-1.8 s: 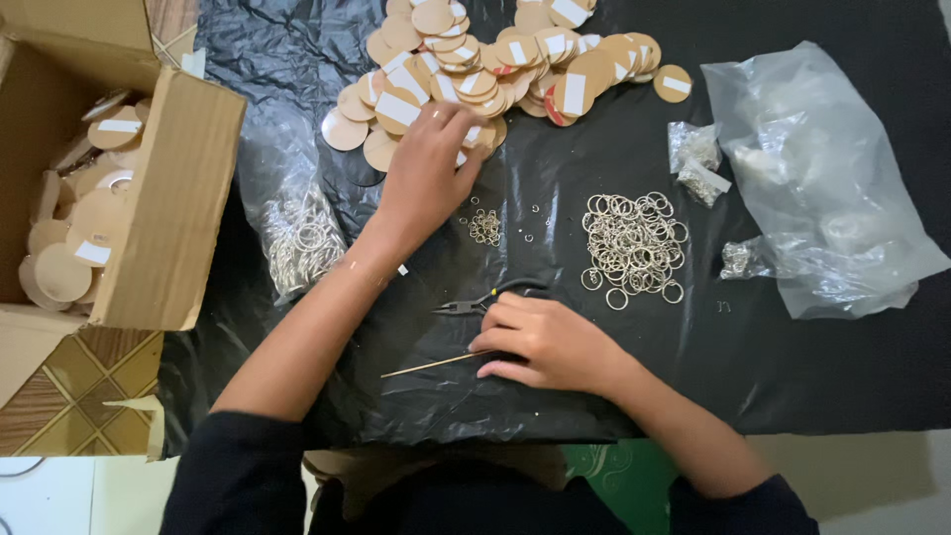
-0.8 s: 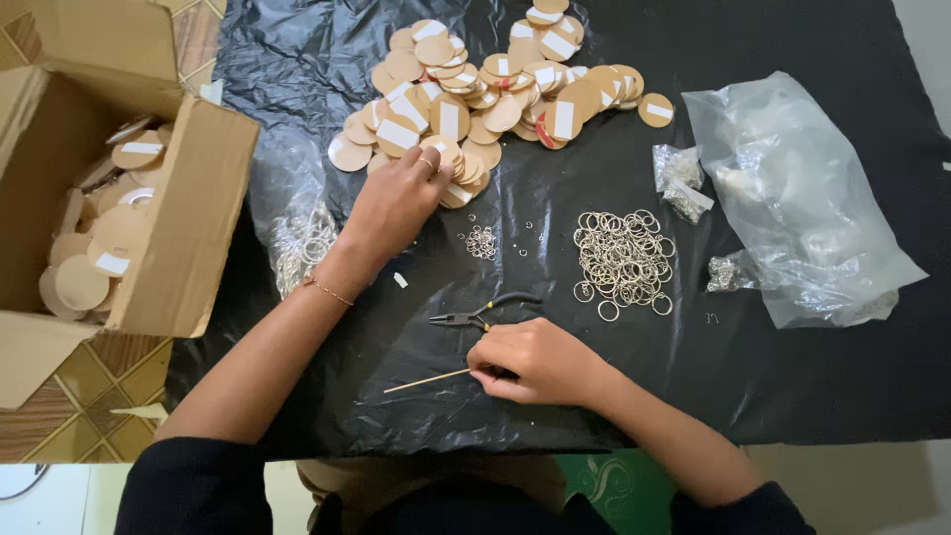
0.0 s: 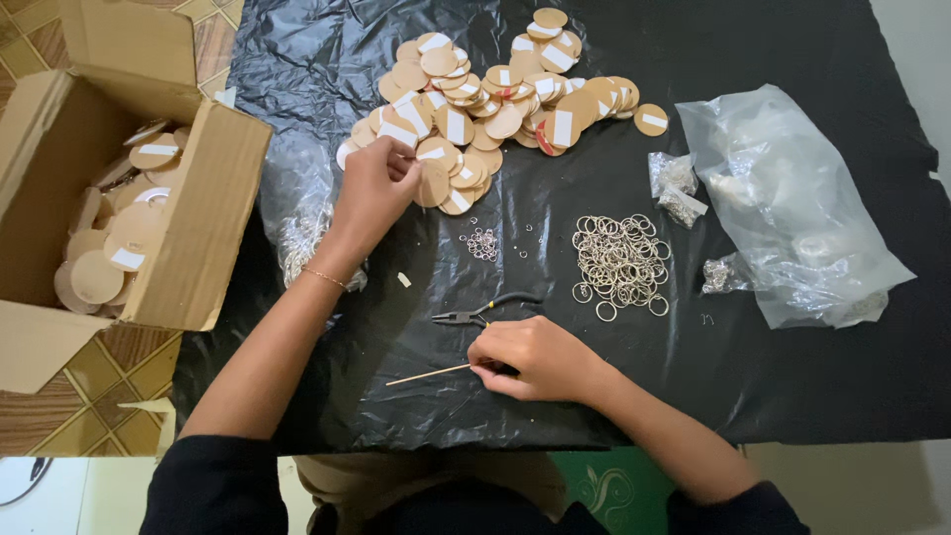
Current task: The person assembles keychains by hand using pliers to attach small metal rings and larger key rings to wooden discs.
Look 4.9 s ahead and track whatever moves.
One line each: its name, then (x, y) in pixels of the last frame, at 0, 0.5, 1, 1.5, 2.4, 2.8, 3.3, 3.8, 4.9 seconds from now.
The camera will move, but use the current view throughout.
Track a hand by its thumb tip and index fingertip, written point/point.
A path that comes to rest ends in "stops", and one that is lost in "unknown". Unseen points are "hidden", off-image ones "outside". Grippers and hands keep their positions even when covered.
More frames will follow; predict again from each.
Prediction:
thin wooden skewer: (440, 372) (437, 368) (517, 287) (535, 288) (521, 286) (491, 284) (502, 361) (513, 335) (516, 325)
plain tan disc: (429, 183) (424, 184) (434, 222) (420, 231) (432, 241) (457, 268) (416, 233) (420, 235) (438, 253)
left hand: (418, 168)/(413, 157) (429, 191)/(413, 173) (442, 237)/(434, 204) (438, 236)/(427, 217) (444, 247)/(434, 231) (466, 276)/(467, 259) (432, 232)/(420, 225) (435, 233)/(423, 220) (455, 256)/(449, 240)
right hand: (478, 369)/(480, 370) (477, 369)/(477, 369) (513, 290)/(493, 277) (536, 304)/(509, 279) (513, 295)/(490, 279) (482, 295)/(470, 281) (483, 378)/(481, 355) (498, 348)/(489, 326) (497, 300)/(513, 350)

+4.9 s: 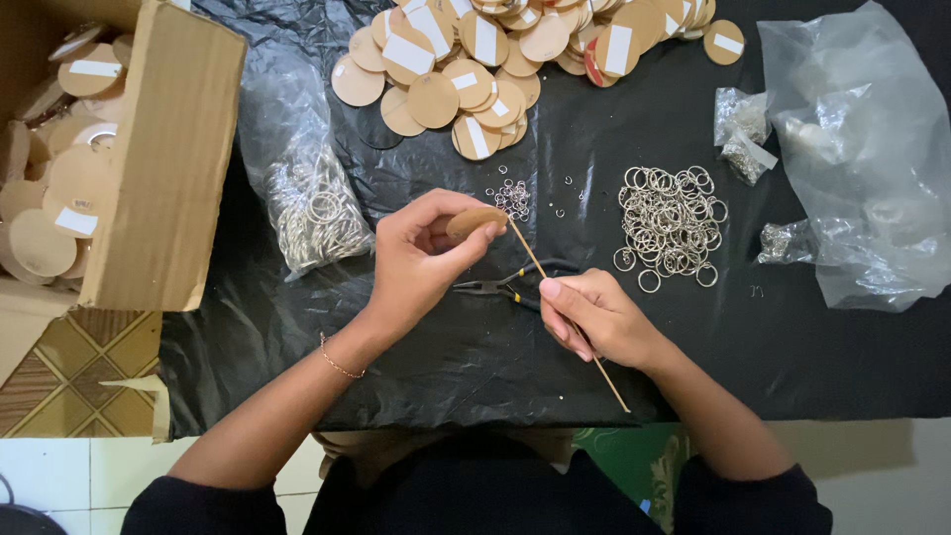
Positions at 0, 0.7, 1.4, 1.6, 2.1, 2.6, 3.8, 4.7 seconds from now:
thin wooden skewer: (566, 314) (575, 318) (579, 320) (581, 320) (578, 329) (553, 335) (566, 341) (613, 309)
plain tan disc: (475, 224) (476, 231) (476, 225) (475, 226) (483, 235) (486, 242) hidden (362, 108)
tan disc with white label: (432, 101) (432, 101) (432, 101) (432, 101) (432, 101) (432, 101) hidden (488, 216)
left hand: (496, 229)/(490, 208) (496, 232)/(501, 219) (493, 228)/(499, 216) (493, 231)/(499, 220) (490, 230)/(502, 229) (486, 225)/(508, 236) (430, 117)/(441, 110) (491, 215)/(490, 202)
right hand: (544, 283)/(560, 341) (547, 284)/(569, 341) (546, 286)/(573, 341) (546, 287)/(573, 341) (546, 288)/(571, 348) (528, 300)/(543, 357) (572, 340)/(513, 319) (579, 300)/(546, 238)

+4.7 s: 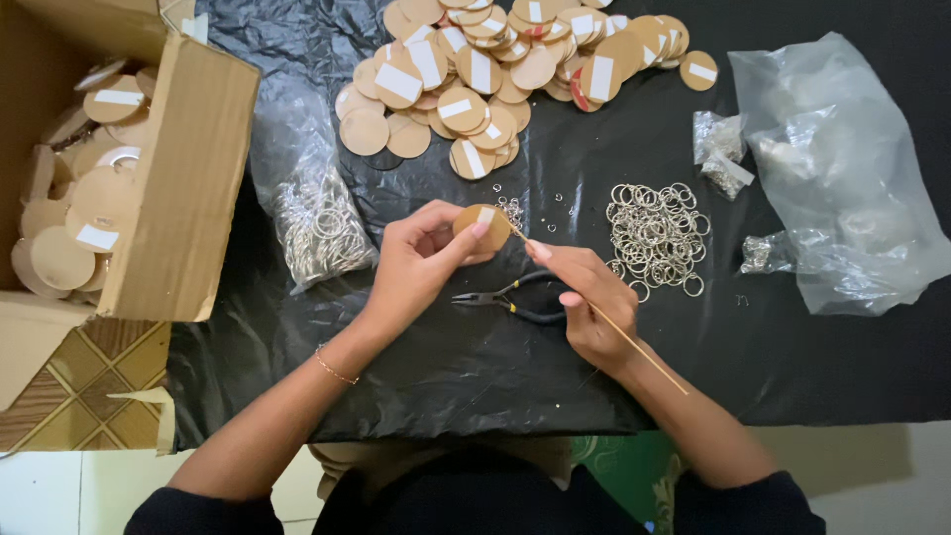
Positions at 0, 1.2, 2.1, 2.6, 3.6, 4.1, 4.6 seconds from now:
thin wooden skewer: (597, 309) (589, 317) (571, 328) (558, 346) (507, 334) (544, 316) (533, 313)
tan disc with white label: (481, 229) (487, 237) (498, 274) (504, 269) (512, 288) (522, 359) (485, 409)
left hand: (484, 227)/(483, 216) (491, 239)/(492, 227) (516, 282)/(522, 269) (513, 269)/(512, 263) (516, 281)/(527, 271) (528, 360)/(538, 353) (474, 417)/(487, 405)
right hand: (566, 301)/(534, 246) (551, 286)/(520, 253) (531, 295)/(527, 273) (543, 307)/(528, 318) (559, 278)/(537, 268) (579, 238)/(557, 247) (575, 243)/(552, 254)

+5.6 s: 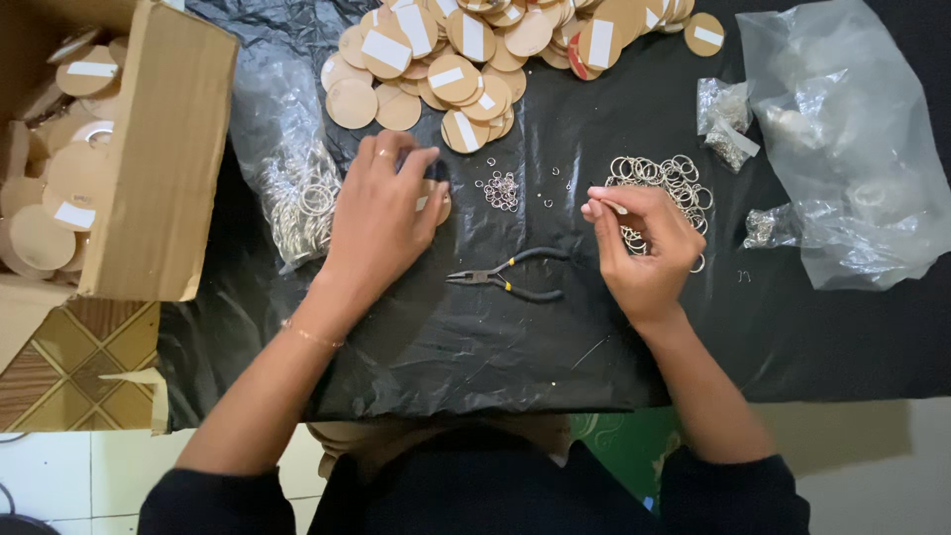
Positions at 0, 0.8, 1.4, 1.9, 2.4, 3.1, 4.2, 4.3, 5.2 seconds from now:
thin wooden skewer: (609, 205) (592, 216) (586, 257) (641, 274) (641, 288) (597, 307) (552, 294) (548, 275) (629, 242)
tan disc with white label: (453, 77) (456, 92) (443, 87) (492, 211) (495, 214) (505, 226) (506, 366) (482, 402) (425, 195)
left hand: (439, 185)/(431, 154) (443, 105)/(437, 78) (443, 95)/(426, 100) (500, 216)/(490, 197) (503, 224)/(500, 203) (509, 241)/(518, 213) (496, 385)/(506, 366) (457, 399)/(476, 391) (417, 179)/(425, 150)
right hand: (599, 194)/(599, 191) (591, 210)/(592, 210) (579, 213)/(582, 213) (555, 238)/(571, 243) (555, 237)/(569, 232) (534, 242)/(541, 246) (591, 202)/(570, 217) (614, 209)/(581, 206) (595, 199)/(594, 199)

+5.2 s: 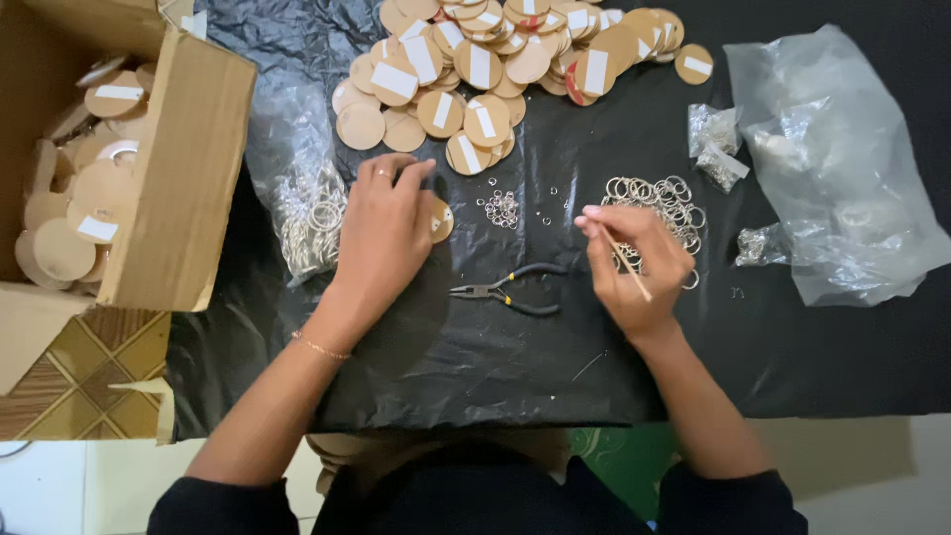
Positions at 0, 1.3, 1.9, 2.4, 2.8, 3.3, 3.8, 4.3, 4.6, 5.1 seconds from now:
thin wooden skewer: (620, 256) (642, 291) (635, 306) (617, 316) (531, 336) (537, 325) (561, 249) (546, 270) (519, 284) (526, 279)
tan disc with white label: (486, 120) (511, 245) (505, 245) (509, 254) (515, 264) (505, 394) (452, 435) (424, 211) (435, 219) (435, 219)
left hand: (419, 196)/(427, 169) (518, 250)/(520, 239) (515, 245)/(516, 236) (517, 259)/(525, 245) (525, 265)/(530, 254) (504, 397)/(517, 391) (429, 404)/(437, 422) (436, 193)/(429, 162) (427, 123)/(440, 115) (422, 123)/(417, 91)
right hand: (588, 215)/(587, 215) (557, 254)/(579, 260) (556, 258)/(579, 260) (544, 258)/(563, 268) (542, 262)/(549, 238) (574, 221)/(567, 228) (601, 212)/(585, 207) (559, 240)/(554, 238) (547, 261)/(545, 250) (556, 260)/(552, 253)

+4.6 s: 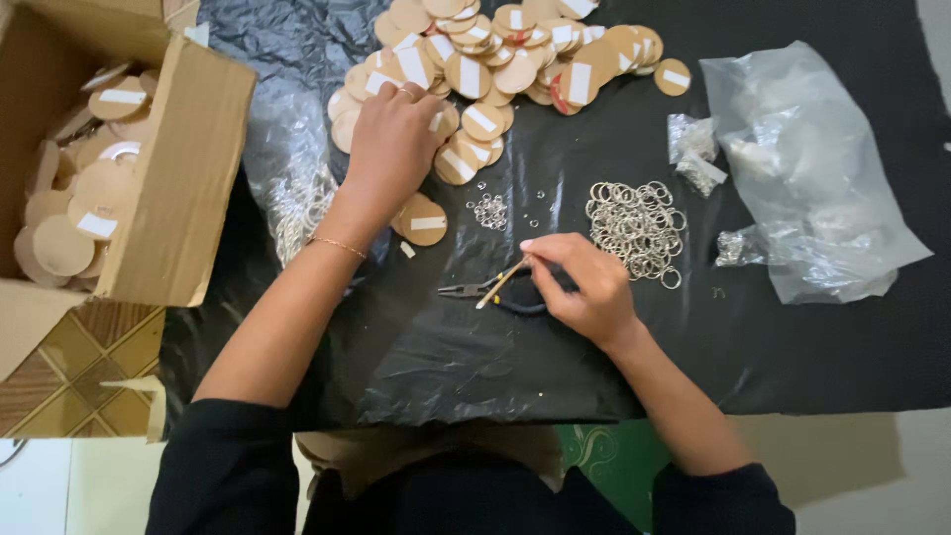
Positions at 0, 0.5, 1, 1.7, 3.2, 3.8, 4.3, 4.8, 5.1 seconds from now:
thin wooden skewer: (504, 279) (510, 275) (642, 303) (626, 291) (555, 337) (510, 369) (544, 306) (574, 291) (573, 324)
tan disc with white label: (441, 119) (415, 113) (476, 237) (485, 242) (490, 269) (505, 287) (526, 374) (428, 202) (421, 196)
left hand: (416, 130)/(430, 122) (412, 130)/(408, 99) (488, 246)/(495, 237) (483, 251)/(487, 266) (496, 282)/(505, 283) (501, 289)/(506, 300) (519, 376)/(537, 385) (423, 214)/(435, 178) (430, 189)/(431, 165)
right hand: (530, 258)/(528, 247) (538, 256)/(535, 250) (541, 254)/(550, 253) (509, 256)/(521, 255) (503, 268)/(510, 266) (521, 256)/(509, 261) (585, 210)/(550, 211) (568, 208)/(557, 211) (554, 225)/(548, 229)

